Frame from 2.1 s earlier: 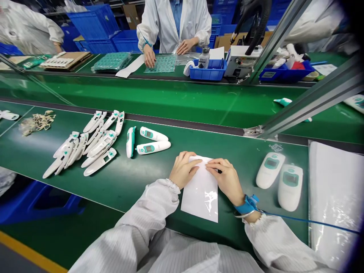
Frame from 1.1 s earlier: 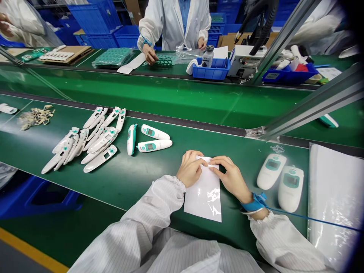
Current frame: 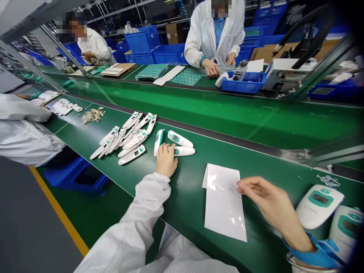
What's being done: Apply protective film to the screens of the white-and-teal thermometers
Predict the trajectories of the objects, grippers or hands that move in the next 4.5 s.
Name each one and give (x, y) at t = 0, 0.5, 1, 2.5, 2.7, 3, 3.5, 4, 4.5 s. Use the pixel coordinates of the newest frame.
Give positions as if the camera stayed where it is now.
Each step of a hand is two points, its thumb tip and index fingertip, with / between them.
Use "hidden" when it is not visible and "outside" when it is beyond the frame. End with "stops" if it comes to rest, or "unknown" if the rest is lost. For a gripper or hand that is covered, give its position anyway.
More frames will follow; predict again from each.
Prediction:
white-and-teal thermometer: (180, 152) (185, 158) (210, 168) (229, 174) (229, 174) (231, 175) (236, 176) (237, 179) (249, 184)
small clear protective film: (235, 187) (233, 188) (234, 182) (229, 170) (229, 169) (229, 169) (230, 170) (227, 168) (231, 170)
left hand: (176, 158)/(180, 146) (186, 162)/(182, 155) (217, 165)/(211, 157) (233, 188)/(218, 149) (232, 187)/(218, 149) (232, 188)/(218, 149) (232, 173)/(219, 148) (228, 169)/(218, 148) (240, 190)/(220, 147)
right hand: (241, 186)/(241, 186) (238, 186)/(238, 187) (239, 180)/(239, 181) (234, 170)/(236, 170) (233, 171)/(236, 171) (234, 170)/(237, 171) (237, 171)/(238, 173) (252, 163)/(249, 159) (237, 161)/(224, 167)

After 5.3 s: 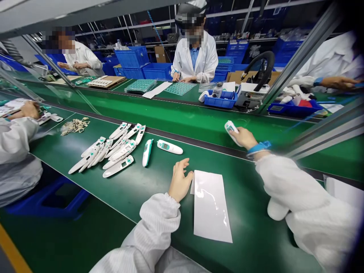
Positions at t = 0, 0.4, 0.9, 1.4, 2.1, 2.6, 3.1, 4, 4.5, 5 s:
white-and-teal thermometer: (234, 133) (247, 135) (247, 135) (247, 135) (247, 135) (247, 135) (247, 135) hidden hidden hidden
left hand: (192, 173)/(191, 159) (199, 179)/(198, 165) (196, 181)/(202, 179) (195, 179)/(202, 179) (199, 180)/(206, 178) (200, 183)/(211, 178) (203, 187)/(211, 186) (200, 191)/(208, 187) (207, 190)/(215, 183) (207, 189)/(217, 182)
right hand: (228, 134)/(229, 133) (233, 144)/(232, 141) (206, 182)/(202, 182) (210, 183)/(207, 182) (215, 182)/(215, 182) (221, 186)/(219, 182) (222, 186)/(220, 185) (213, 182)/(210, 184) (221, 183)/(219, 184) (220, 182)/(220, 185)

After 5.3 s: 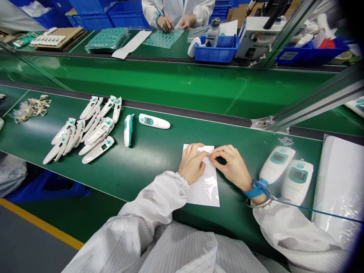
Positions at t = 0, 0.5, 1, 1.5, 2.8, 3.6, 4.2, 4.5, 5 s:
white-and-teal thermometer: (154, 121) (154, 121) (156, 123) (183, 132) (197, 140) (198, 145) (199, 148) stops
small clear protective film: hidden (209, 158) (219, 164) (209, 155) (202, 132) (203, 136) stops
left hand: (199, 162)/(210, 157) (200, 164)/(209, 151) (155, 113)/(138, 113) (171, 109)/(187, 112) (182, 119)/(195, 109) (183, 124)/(196, 111) (184, 125)/(196, 112) (192, 127)/(197, 112) (209, 147)/(198, 112)
right hand: (212, 158)/(212, 160) (212, 160)/(212, 161) (227, 166)/(227, 166) (219, 153)/(219, 156) (207, 131)/(211, 135) (206, 131)/(211, 138) (207, 131)/(210, 137) (207, 131)/(211, 137) (222, 121)/(230, 119)

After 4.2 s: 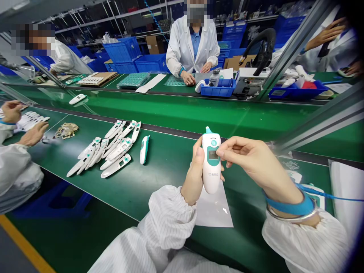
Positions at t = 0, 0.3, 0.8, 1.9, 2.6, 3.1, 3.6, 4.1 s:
white-and-teal thermometer: (212, 162) (212, 161) (214, 162) (244, 119) (262, 123) stops
white-and-teal thermometer: (144, 150) (144, 150) (144, 150) (144, 146) (198, 170) (196, 170) (203, 172) (202, 173)
left hand: (199, 146)/(206, 136) (205, 148)/(207, 136) (219, 163)/(208, 136) (147, 144)/(143, 143) (209, 174)/(206, 171) (207, 175)/(205, 170) (211, 178)/(208, 173) (209, 179)/(206, 174)
right hand: (216, 151)/(219, 156) (216, 150)/(219, 156) (227, 144)/(233, 142) (237, 115)/(239, 110) (219, 183)/(215, 181) (212, 180)/(209, 181) (211, 181)/(211, 183) (210, 183)/(209, 177)

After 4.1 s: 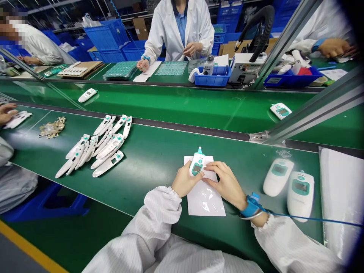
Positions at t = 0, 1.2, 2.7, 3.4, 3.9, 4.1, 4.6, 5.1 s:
left hand: (203, 173)/(201, 167) (208, 162)/(204, 148) (203, 177)/(202, 146) (205, 176)/(201, 143) stops
right hand: (205, 176)/(204, 171) (208, 157)/(210, 159) (211, 154)/(212, 157) (206, 152)/(208, 154) stops

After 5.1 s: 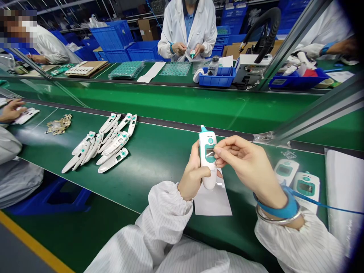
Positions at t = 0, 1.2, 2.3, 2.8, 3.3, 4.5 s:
white-and-teal thermometer: (208, 159) (220, 155) (241, 115) (259, 115) stops
left hand: (213, 174)/(209, 140) (216, 165)/(202, 136) (188, 166)/(184, 156) (193, 173)/(199, 163) (191, 171)/(199, 164) (189, 175)/(198, 169)
right hand: (215, 148)/(217, 150) (208, 143)/(203, 150) (235, 113)/(241, 109) (205, 173)/(201, 173) (201, 172)/(199, 176) (199, 174)/(199, 176)

